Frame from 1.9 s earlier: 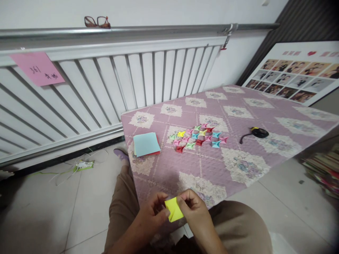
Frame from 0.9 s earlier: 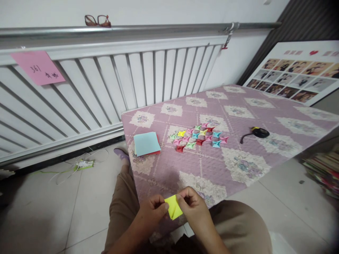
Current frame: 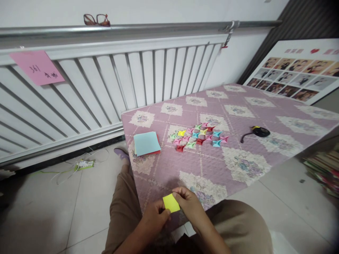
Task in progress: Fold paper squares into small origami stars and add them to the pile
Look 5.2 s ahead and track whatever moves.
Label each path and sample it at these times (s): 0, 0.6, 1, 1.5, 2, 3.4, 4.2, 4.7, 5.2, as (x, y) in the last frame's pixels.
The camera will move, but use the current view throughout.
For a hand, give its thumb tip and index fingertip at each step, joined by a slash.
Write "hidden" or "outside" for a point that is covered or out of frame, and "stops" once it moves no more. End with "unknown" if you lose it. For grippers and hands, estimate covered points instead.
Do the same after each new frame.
left hand: (170, 212)/(170, 215) (167, 204)/(166, 198) (172, 206)/(168, 197) (173, 207)/(168, 197) (172, 204)/(170, 195) (168, 203)/(168, 203) (167, 204)/(166, 205) (167, 208)/(172, 204) (168, 213)/(173, 206)
right hand: (173, 192)/(173, 193) (174, 193)/(173, 197) (177, 193)/(174, 192) (179, 199)/(176, 198) (179, 199)/(179, 201) (178, 202)/(180, 208) (179, 207)/(178, 210) (180, 207)/(178, 208) (179, 216)/(172, 206)

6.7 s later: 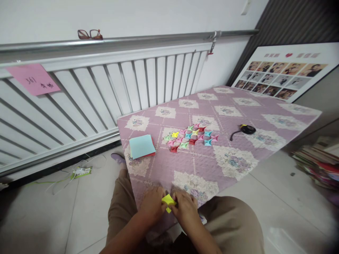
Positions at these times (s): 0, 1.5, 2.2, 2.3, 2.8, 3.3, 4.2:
left hand: (164, 203)/(164, 197) (161, 206)/(162, 211) (161, 202)/(159, 206) (161, 202)/(159, 206) (161, 200)/(159, 204) (161, 200)/(159, 203) (161, 199)/(159, 201)
right hand: (174, 204)/(173, 201) (172, 206)/(168, 207) (172, 201)/(173, 205) (172, 201)/(173, 204) (171, 199)/(173, 203) (170, 198)/(173, 201) (165, 217)/(160, 202)

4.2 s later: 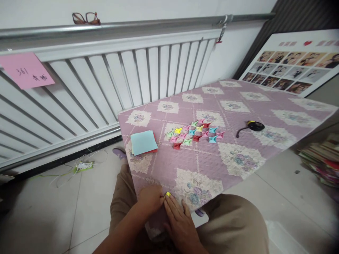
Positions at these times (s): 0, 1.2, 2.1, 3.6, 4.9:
yellow folded origami paper: (168, 195) (169, 198) (165, 199) (170, 199) (170, 212)
left hand: (163, 197)/(161, 198) (161, 201)/(161, 198) (157, 205)/(160, 199) (169, 197)/(172, 196) (169, 219)/(167, 217)
right hand: (167, 214)/(163, 200) (178, 206)/(176, 198) unknown

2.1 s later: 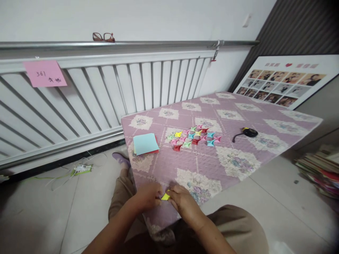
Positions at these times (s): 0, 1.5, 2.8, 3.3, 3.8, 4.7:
yellow folded origami paper: (166, 196) (171, 194) (171, 202) (172, 195) stops
left hand: (158, 202)/(161, 197) (170, 192)/(173, 192) (171, 209)/(169, 208) (172, 201)/(172, 202) (170, 202)/(171, 206) (169, 204)/(170, 209)

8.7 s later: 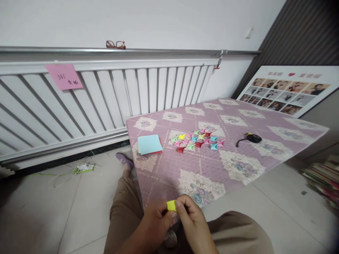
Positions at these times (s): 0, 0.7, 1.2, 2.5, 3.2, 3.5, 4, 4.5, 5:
yellow folded origami paper: (172, 206) (171, 208) (172, 204) (169, 192) stops
left hand: (175, 213)/(174, 221) (170, 200)/(168, 212) (171, 210)/(170, 219) (173, 212)/(172, 198) (172, 211)/(172, 197) (172, 211)/(172, 196) (171, 209)/(171, 196) (170, 208)/(171, 197) (165, 189)/(166, 192)
right hand: (175, 200)/(175, 211) (173, 197)/(174, 209) (175, 195)/(175, 206) (172, 189)/(169, 189) (172, 189)/(171, 188) (172, 189)/(170, 188) (171, 188)/(170, 187) (171, 190)/(169, 190) (173, 191)/(172, 192)

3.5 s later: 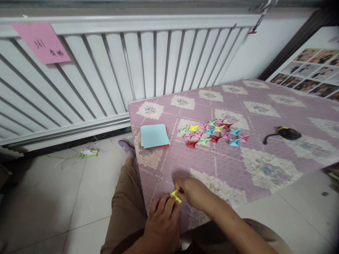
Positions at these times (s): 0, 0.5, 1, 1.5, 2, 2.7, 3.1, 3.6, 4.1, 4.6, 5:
left hand: (179, 220)/(179, 202) (178, 218)/(179, 202) (176, 216)/(178, 203) (171, 193)/(172, 195) (172, 194)/(173, 196) (172, 199)/(170, 201) (174, 200)/(169, 203) (172, 197)/(170, 198) (173, 196)/(171, 197) (172, 198)/(170, 200) (172, 202)/(168, 203)
right hand: (179, 193)/(178, 192) (179, 192)/(177, 191) (179, 194)/(176, 194) (180, 195)/(180, 197) (182, 196)/(181, 198) (180, 200)/(181, 204) (181, 205)/(179, 203) (180, 200)/(178, 201) (180, 198)/(179, 201) (178, 199)/(179, 205) (179, 204)/(176, 204)

